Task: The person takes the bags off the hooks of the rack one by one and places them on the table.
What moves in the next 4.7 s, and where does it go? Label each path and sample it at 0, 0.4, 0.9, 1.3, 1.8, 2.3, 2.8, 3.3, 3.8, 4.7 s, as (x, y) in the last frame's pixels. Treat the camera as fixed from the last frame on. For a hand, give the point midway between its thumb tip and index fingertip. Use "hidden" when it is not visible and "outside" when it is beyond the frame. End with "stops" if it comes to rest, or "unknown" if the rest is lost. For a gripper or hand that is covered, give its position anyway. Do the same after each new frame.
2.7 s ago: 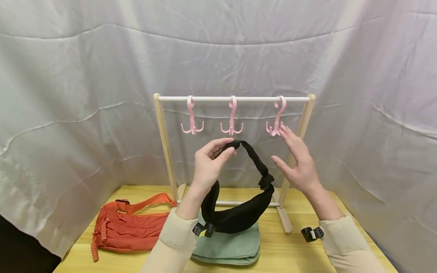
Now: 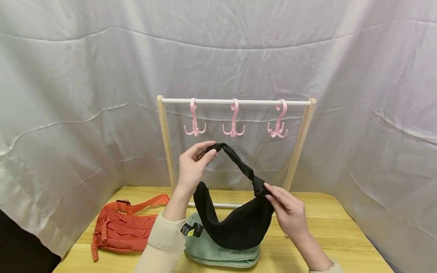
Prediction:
black shoulder bag: (238, 227) (242, 230) (244, 230) (246, 231) (247, 230) (248, 229) (248, 228) (248, 228) (248, 227) (249, 231)
left hand: (216, 147) (217, 151) (218, 155) (219, 158) (221, 165) (216, 170) (206, 178) (203, 183) (200, 185) (203, 191)
right hand: (266, 191) (272, 191) (276, 191) (278, 191) (281, 190) (284, 190) (286, 189) (287, 188) (289, 187) (296, 194)

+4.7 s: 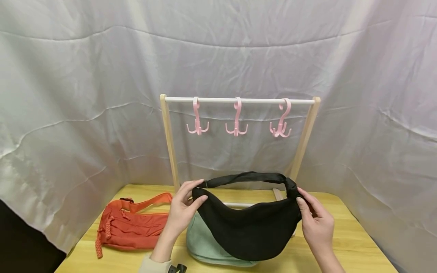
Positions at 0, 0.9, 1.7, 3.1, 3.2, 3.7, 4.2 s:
black shoulder bag: (251, 231) (267, 239) (285, 241) (313, 240) (316, 241) (324, 242) (329, 241)
left hand: (206, 189) (224, 198) (242, 201) (274, 205) (277, 206) (284, 210) (288, 211)
right hand: (299, 194) (316, 204) (332, 208) (355, 210) (356, 210) (361, 211) (364, 213)

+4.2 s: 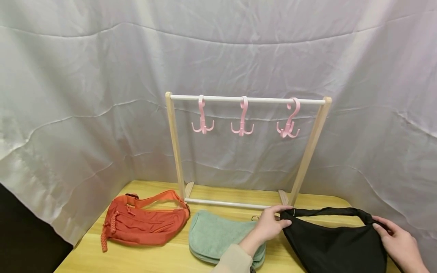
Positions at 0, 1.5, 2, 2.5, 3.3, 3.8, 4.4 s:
black shoulder bag: (336, 247) (329, 252) (329, 252) (329, 253) (326, 253) stops
left hand: (293, 214) (290, 225) (290, 225) (289, 222) (269, 204) (248, 193) (222, 187)

